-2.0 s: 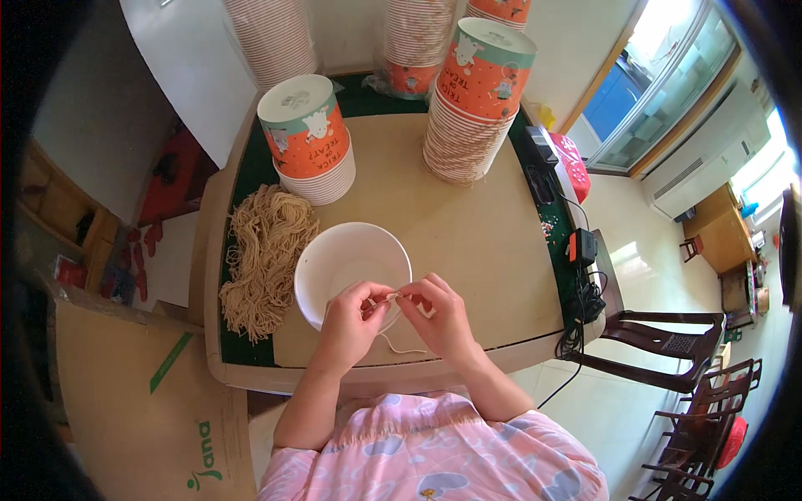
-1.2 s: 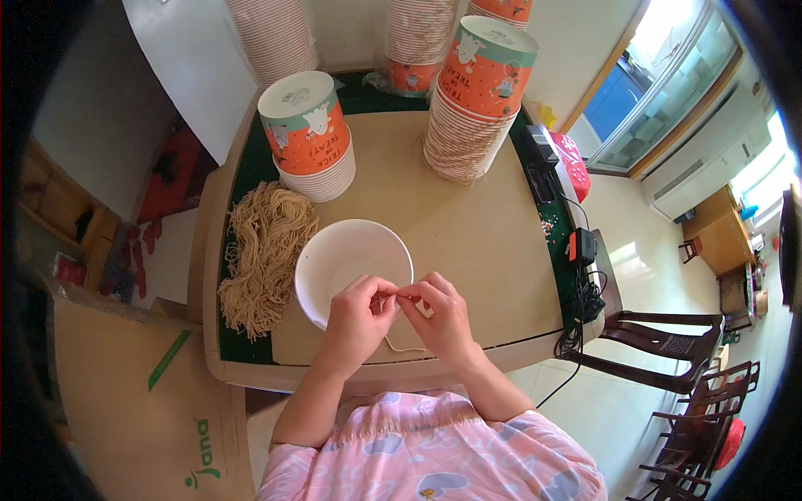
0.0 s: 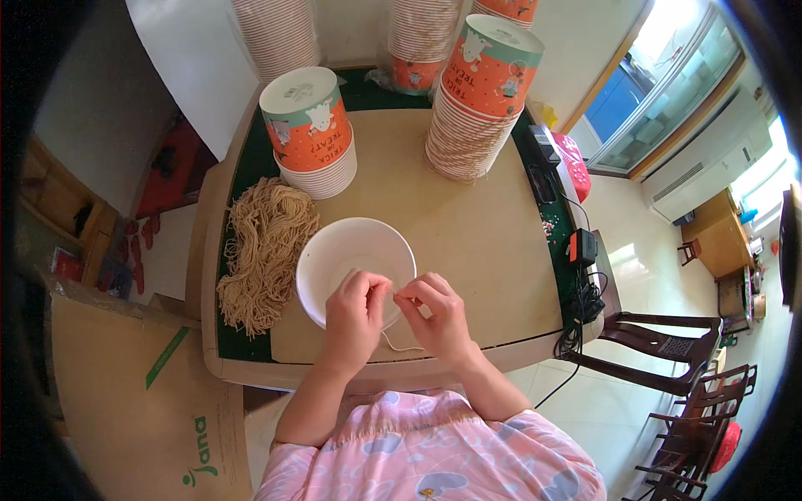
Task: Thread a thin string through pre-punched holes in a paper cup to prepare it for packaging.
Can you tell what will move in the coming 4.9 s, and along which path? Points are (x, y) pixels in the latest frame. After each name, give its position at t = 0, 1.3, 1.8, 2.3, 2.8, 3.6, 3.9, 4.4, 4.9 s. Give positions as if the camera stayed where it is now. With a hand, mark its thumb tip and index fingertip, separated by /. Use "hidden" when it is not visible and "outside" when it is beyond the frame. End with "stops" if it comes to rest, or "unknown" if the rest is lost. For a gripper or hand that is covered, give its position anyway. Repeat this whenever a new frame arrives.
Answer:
orange printed paper cup: (356, 271) (358, 265) (426, 263) stops
thin beige string: (386, 328) (392, 314) (388, 270) (391, 283) (399, 282) (402, 281) (397, 285) stops
left hand: (386, 285)/(383, 286) (383, 291)/(386, 299) (360, 307)/(372, 280) (381, 321)/(392, 314) (385, 326)/(393, 321) stops
right hand: (401, 297)/(404, 295) (420, 293)/(423, 290) (445, 205)/(443, 202) (412, 466)/(395, 480) (414, 495)/(376, 499) outside/(408, 484) (435, 495)/(429, 481) (442, 500)/(435, 495) outside

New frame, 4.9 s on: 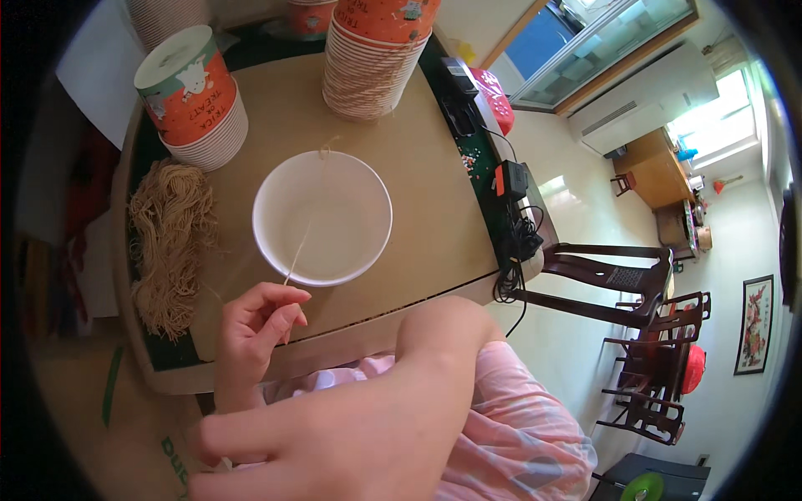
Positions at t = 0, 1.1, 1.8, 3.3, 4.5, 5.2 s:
orange printed paper cup: (322, 218) (322, 218) (322, 218) (322, 218) (292, 196) (285, 214)
thin beige string: (298, 253) (282, 237) (318, 268) (316, 254) (324, 251) (259, 203)
left hand: (295, 307)/(303, 298) (272, 283)/(289, 263) (322, 331)/(336, 320) (321, 322)/(329, 313) (318, 257)/(328, 236) (327, 247)/(332, 233)
right hand: outside outside/(555, 479) (335, 297)/(318, 308) (383, 264)/(366, 268) (341, 254)/(331, 259) (345, 251)/(336, 253)

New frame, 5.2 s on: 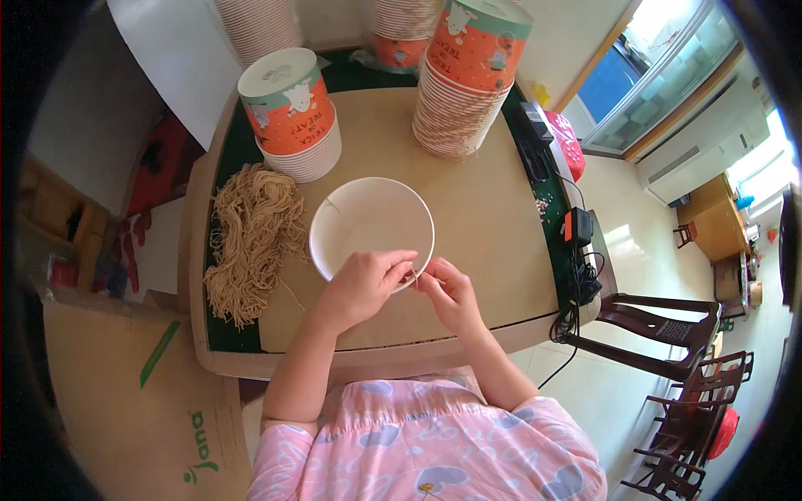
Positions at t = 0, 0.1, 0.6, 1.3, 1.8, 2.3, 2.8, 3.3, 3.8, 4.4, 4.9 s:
thin beige string: (348, 222) (351, 221) (359, 227) (365, 229) (355, 225) (343, 237) (348, 239) (348, 238) (348, 236) (404, 261) (408, 256)
left hand: (407, 269)/(413, 257) (405, 269)/(412, 259) (403, 268)/(406, 268) (402, 268)/(404, 265) (396, 259)/(398, 253) (410, 258)/(406, 251) (411, 262)/(406, 259) (408, 263)/(403, 260) (402, 263)/(399, 245) (386, 262)/(387, 251) (394, 269)/(398, 266)
right hand: (421, 275)/(412, 276) (419, 275)/(410, 274) (420, 275)/(413, 275) (420, 275)/(413, 278) (418, 259)/(417, 250) (421, 248)/(421, 247) (430, 257)/(427, 248) (430, 253)/(438, 251) (431, 249)/(432, 246) (415, 253)/(415, 249) (416, 256)/(416, 251)

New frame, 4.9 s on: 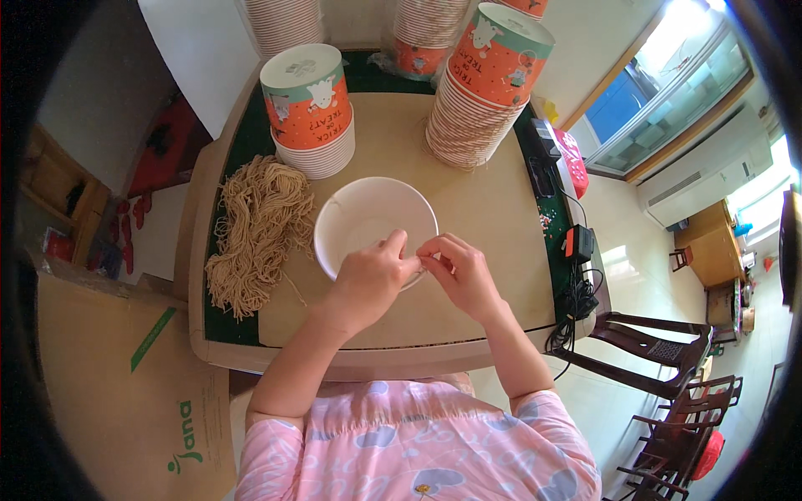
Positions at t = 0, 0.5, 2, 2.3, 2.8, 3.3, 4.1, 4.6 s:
thin beige string: (417, 261) (405, 267) (413, 267) (414, 266) (405, 267) (404, 265) (403, 282) (412, 267)
right hand: (425, 261)/(425, 256) (425, 271)/(427, 264) (419, 270)/(424, 267) (419, 268)/(423, 265) (411, 276)/(417, 265) (413, 273)/(417, 269) (414, 276)/(415, 272) (417, 272)/(422, 270)

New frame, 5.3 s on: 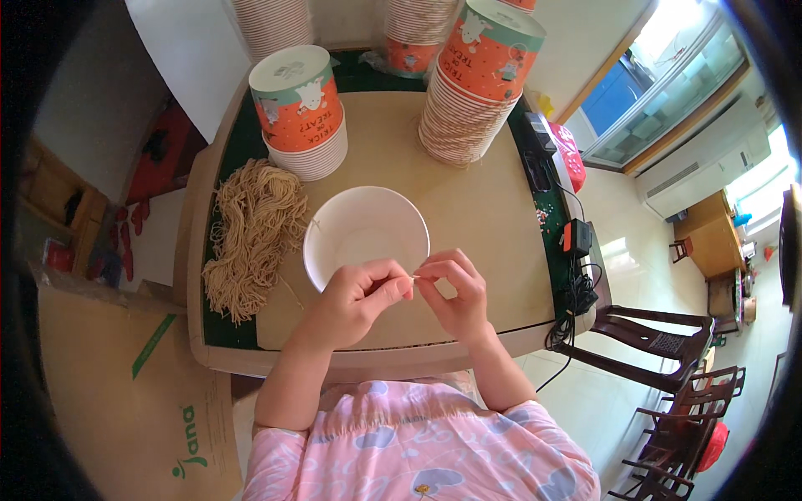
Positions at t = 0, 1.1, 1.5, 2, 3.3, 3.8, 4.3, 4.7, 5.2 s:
orange printed paper cup: (366, 244) (374, 275) (400, 298) (602, 0) (494, 47) stops
thin beige string: (414, 278) (315, 277) (389, 161) outside hidden hidden hidden hidden hidden
orange printed paper cup: (296, 99) (296, 99) (296, 99) (296, 99) (311, 107) (303, 71) (368, 199) (373, 225) (373, 225)
thin beige string: hidden hidden hidden hidden hidden hidden hidden (293, 293) (312, 310)
left hand: (407, 285)/(405, 299) (334, 229)/(330, 228) (361, 256)/(359, 248) (353, 264)/(352, 248) (267, 145)/(268, 149) (249, 115)/(251, 116) (273, 271)/(270, 268) (297, 304)/(291, 305) (342, 345)/(337, 343)
right hand: (420, 277)/(424, 272) (405, 231)/(406, 232) (421, 243)/(410, 241) outside (356, 124)/(355, 128) (355, 89)/(352, 92) (435, 234)/(426, 229) (461, 263)/(449, 256) (400, 344)/(384, 338)

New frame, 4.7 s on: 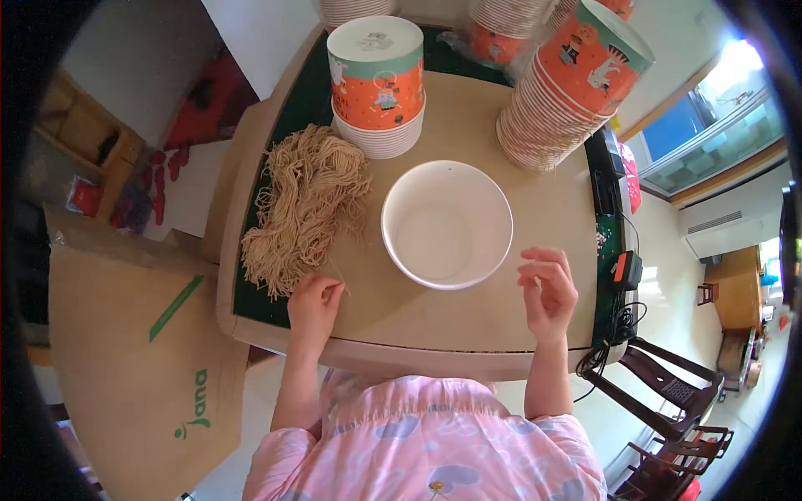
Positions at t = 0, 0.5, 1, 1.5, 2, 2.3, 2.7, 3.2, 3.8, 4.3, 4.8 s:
thin beige string: (338, 276) (356, 297) (405, 331) (425, 342) (446, 353) (437, 368) (433, 365) (432, 359) (447, 348) (450, 347) (456, 348)
left hand: (341, 288)/(334, 288) (381, 338)/(376, 335) (400, 359)/(398, 354) (329, 277)/(330, 267) (445, 317)/(445, 297) (450, 336)/(461, 317) (447, 328)/(445, 325) (445, 322)/(441, 320) (432, 271)/(447, 258) (446, 263)/(458, 259) (468, 272)/(474, 266)
right hand: (528, 280)/(519, 273) (446, 350)/(432, 342) (414, 361)/(410, 349) (534, 382)/(547, 382) (465, 319)/(465, 322) (457, 328)/(452, 328) (444, 330)/(445, 326) (443, 328)/(450, 327) (452, 302)/(455, 303) (459, 276)/(460, 277) (469, 272)/(471, 270)

